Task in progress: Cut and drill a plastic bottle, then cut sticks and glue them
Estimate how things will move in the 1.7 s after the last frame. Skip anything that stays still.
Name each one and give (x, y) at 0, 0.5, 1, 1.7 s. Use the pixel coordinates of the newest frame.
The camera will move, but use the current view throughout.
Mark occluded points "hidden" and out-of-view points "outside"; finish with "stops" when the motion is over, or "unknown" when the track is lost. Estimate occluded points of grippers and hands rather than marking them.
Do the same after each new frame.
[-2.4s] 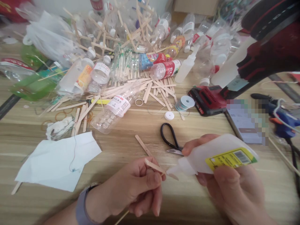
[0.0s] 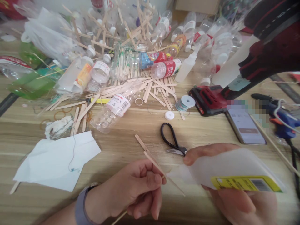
white glue bottle with yellow label: hidden (229, 172) (237, 163) (217, 158)

